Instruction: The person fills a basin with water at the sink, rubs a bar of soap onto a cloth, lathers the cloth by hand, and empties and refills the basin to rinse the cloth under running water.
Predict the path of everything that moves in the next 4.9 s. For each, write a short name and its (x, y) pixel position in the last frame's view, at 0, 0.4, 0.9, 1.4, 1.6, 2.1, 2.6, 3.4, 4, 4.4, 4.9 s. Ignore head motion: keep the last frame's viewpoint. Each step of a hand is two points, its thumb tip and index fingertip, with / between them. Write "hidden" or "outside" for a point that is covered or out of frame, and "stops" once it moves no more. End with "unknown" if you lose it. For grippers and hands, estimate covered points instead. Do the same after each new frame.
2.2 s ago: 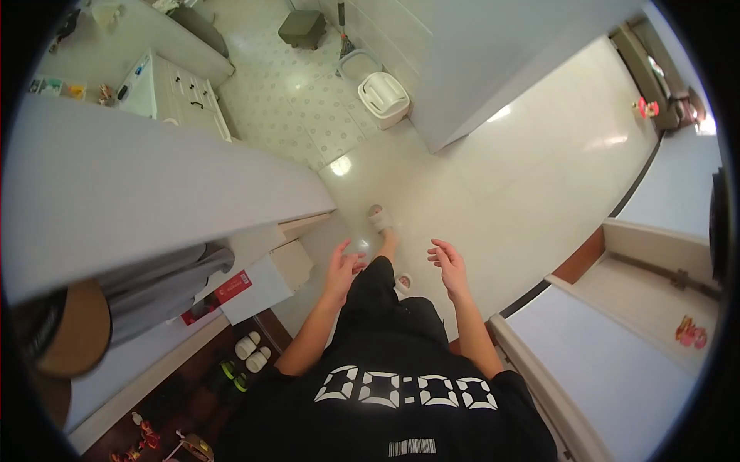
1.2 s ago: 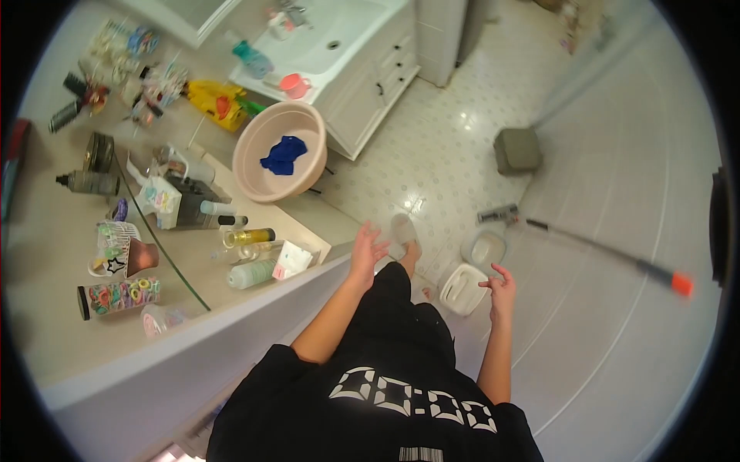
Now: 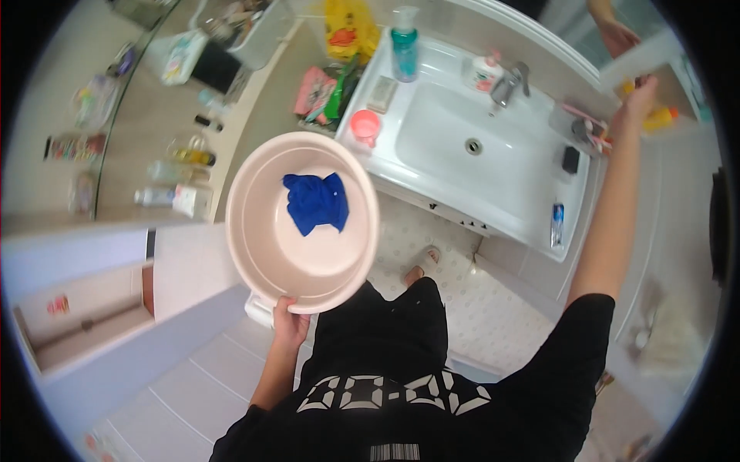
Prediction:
pale pink plastic basin: (302, 223) (320, 274) (319, 316) (363, 304) (419, 274) (495, 189) (486, 167) (491, 167) (493, 167) (492, 176) (475, 164)
blue cloth: (316, 202) (322, 247) (319, 291) (367, 274) (421, 249) (481, 182) (472, 164) (481, 168) (481, 170) (478, 178) (460, 172)
mirrored cabinet door: (601, 35) (576, 59) (284, 51) (233, 12) stops
chrome faucet lever: (523, 79) (523, 79) (523, 79) (523, 79) (523, 79) (523, 79) (523, 86) (529, 87) stops
left hand: (292, 297)/(298, 282) (330, 335)/(325, 320) (336, 359)/(331, 344) (349, 352)/(345, 332) (377, 326)/(374, 305) (461, 233)/(450, 227) (459, 207)/(448, 204) (453, 195)/(447, 197) (456, 194)/(450, 199) (462, 204)/(451, 204) (454, 185)/(446, 193)
right hand: (647, 70)/(651, 70) (635, 171)/(636, 162) (249, 243)/(271, 202) (446, 244)/(460, 218) (520, 251)/(533, 234) (535, 140)/(547, 115) (527, 110)/(522, 92) (531, 105)/(527, 96) (530, 104)/(527, 97) (510, 164)/(508, 148) (511, 197)/(522, 180)

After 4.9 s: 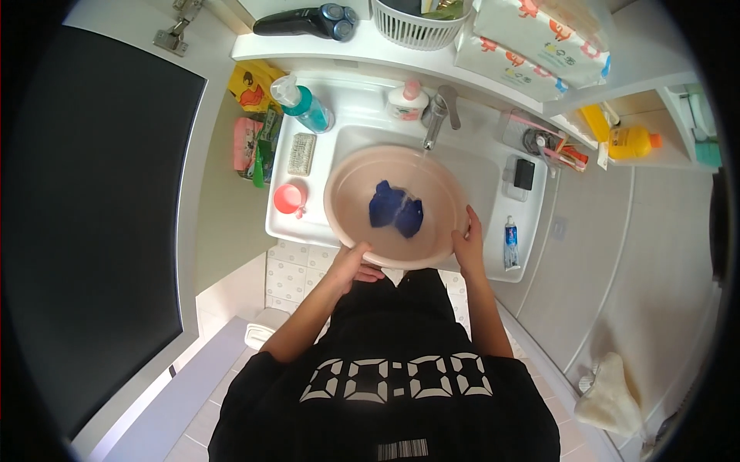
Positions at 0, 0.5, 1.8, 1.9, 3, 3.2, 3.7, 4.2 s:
pink and white toothbrush: (534, 125) (534, 125) (534, 125) (534, 125) (546, 154) (552, 159) (545, 145) hidden
left hand: (368, 242)/(371, 244) (363, 223)/(373, 235) (393, 251)/(402, 256) (401, 245)/(412, 245) (510, 117)/(515, 107) (515, 118)/(518, 110) (530, 136)/(531, 126) (472, 185)/(477, 157)
right hand: (453, 229)/(465, 205) (446, 218)/(459, 199) (513, 215)/(521, 208) (513, 211)/(523, 203) (531, 152)/(538, 149) (533, 151)/(538, 148) (532, 147)/(540, 145) (512, 180)/(525, 173)

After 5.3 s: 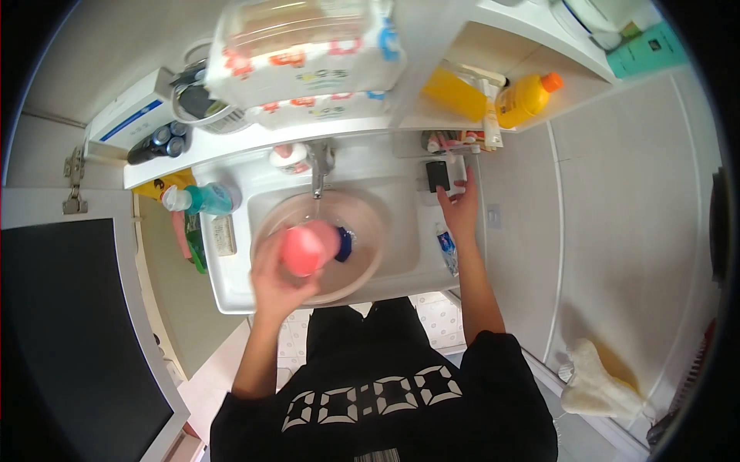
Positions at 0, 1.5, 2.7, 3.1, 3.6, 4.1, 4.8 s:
pink cup: (308, 247) (408, 146) (414, 141) stops
blue toothpaste tube: (446, 248) (446, 248) (447, 246) (442, 251) (471, 228) (482, 159) (447, 148)
left hand: (314, 265)/(287, 225) (406, 156)/(394, 140) (382, 133)/(372, 125) (413, 173)/(377, 134) (414, 148)/(386, 129) (391, 122)/(396, 122) (412, 160)/(415, 161)
right hand: (436, 188)/(462, 169) (429, 139)/(431, 137) (451, 251)/(462, 235) (443, 260)/(453, 251) (470, 239)/(478, 234) (474, 157)/(481, 146) (443, 171)/(447, 158)

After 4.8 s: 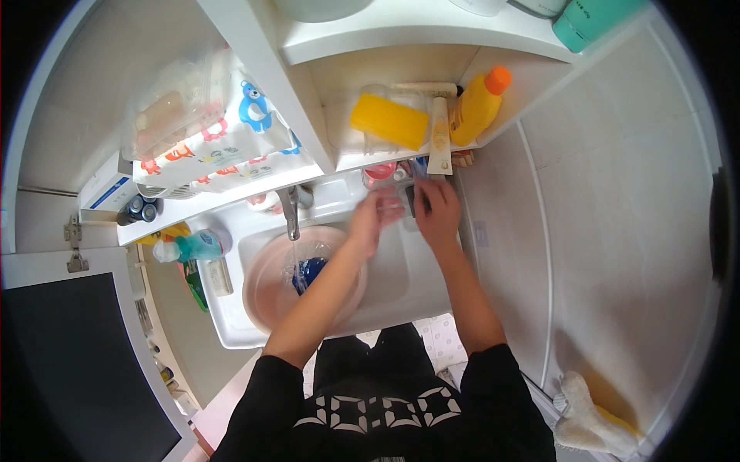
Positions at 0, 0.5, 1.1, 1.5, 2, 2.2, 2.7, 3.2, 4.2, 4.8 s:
pale pink plastic basin: (304, 281) (304, 281) (304, 281) (304, 281) (304, 281) (304, 281) (304, 281) (304, 281) (304, 281) (323, 279)
blue cloth: (309, 275) (309, 275) (309, 275) (309, 275) (309, 275) (309, 275) (309, 275) (309, 275) (309, 275) (260, 292)
blue toothpaste tube: (417, 171) (414, 231) (391, 211) (370, 202) (346, 192) (352, 176) (366, 173) (379, 172) (377, 165) (377, 165)
left hand: (384, 189)/(390, 187) (408, 240)/(411, 237) (373, 215)/(377, 211) (361, 160)/(355, 160) (361, 181)/(341, 175) (365, 166)/(351, 165) (367, 158)/(371, 162) (372, 156)/(371, 158) (300, 252)/(290, 226) (288, 318)/(294, 306)
right hand: (417, 196)/(418, 182) (417, 232)/(438, 196) (423, 204)/(429, 184) (411, 231)/(408, 220) (419, 231)/(416, 221) (417, 233)/(421, 220) (411, 236)/(417, 220) (409, 238)/(414, 225) (391, 254)/(388, 244) (341, 285)/(318, 271)

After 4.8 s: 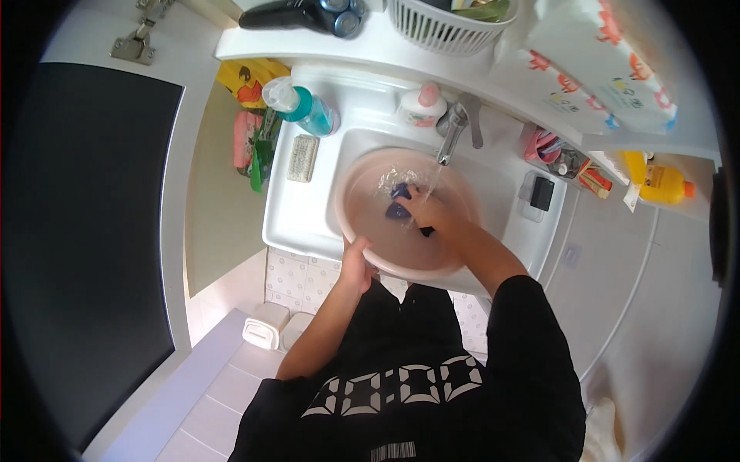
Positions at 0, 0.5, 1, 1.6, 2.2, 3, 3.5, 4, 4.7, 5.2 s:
pale pink plastic basin: (408, 213) (415, 223) (414, 226) (418, 235) (416, 232) (420, 235) (419, 230) (395, 226) (347, 216) (346, 212)
blue cloth: (405, 206) (371, 247) (415, 199) (364, 236) (452, 222) (408, 167) (453, 247) (439, 230) (431, 205) (432, 197)
left hand: (368, 240)/(371, 228) (369, 249)/(375, 239) (368, 269)/(369, 248) (361, 266)/(370, 257) (366, 269)/(372, 253) (372, 272)/(378, 260) (374, 259)/(370, 234) (351, 249)/(342, 214) (336, 262)/(313, 214) (350, 266)/(307, 213)
right hand: (416, 226)/(399, 201) (377, 266)/(365, 243) (426, 223)/(419, 203) (368, 257)/(362, 237) (450, 247)/(446, 228) (405, 189)/(400, 171) (450, 266)/(447, 251) (450, 227)/(442, 206) (419, 204)/(407, 203) (415, 191)/(409, 192)

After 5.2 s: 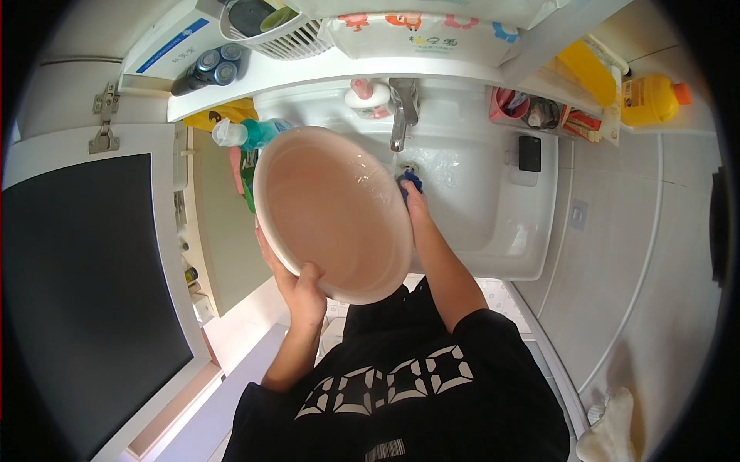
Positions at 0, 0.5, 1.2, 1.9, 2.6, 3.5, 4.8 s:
pale pink plastic basin: (333, 215) (336, 216) (349, 221) (364, 223) (360, 228) (394, 225) (373, 236)
left hand: (313, 266)/(274, 225) (312, 271)/(278, 227) (330, 259)/(293, 212) (354, 236)/(357, 195) (304, 256)/(297, 230) (324, 244)/(329, 212) (320, 275)/(307, 241)
right hand: (402, 180)/(399, 182) (406, 177)/(407, 181) (401, 196)/(395, 187) (387, 210)/(378, 208) (432, 214)/(430, 201) (490, 202)/(466, 196) (398, 208)/(386, 187)

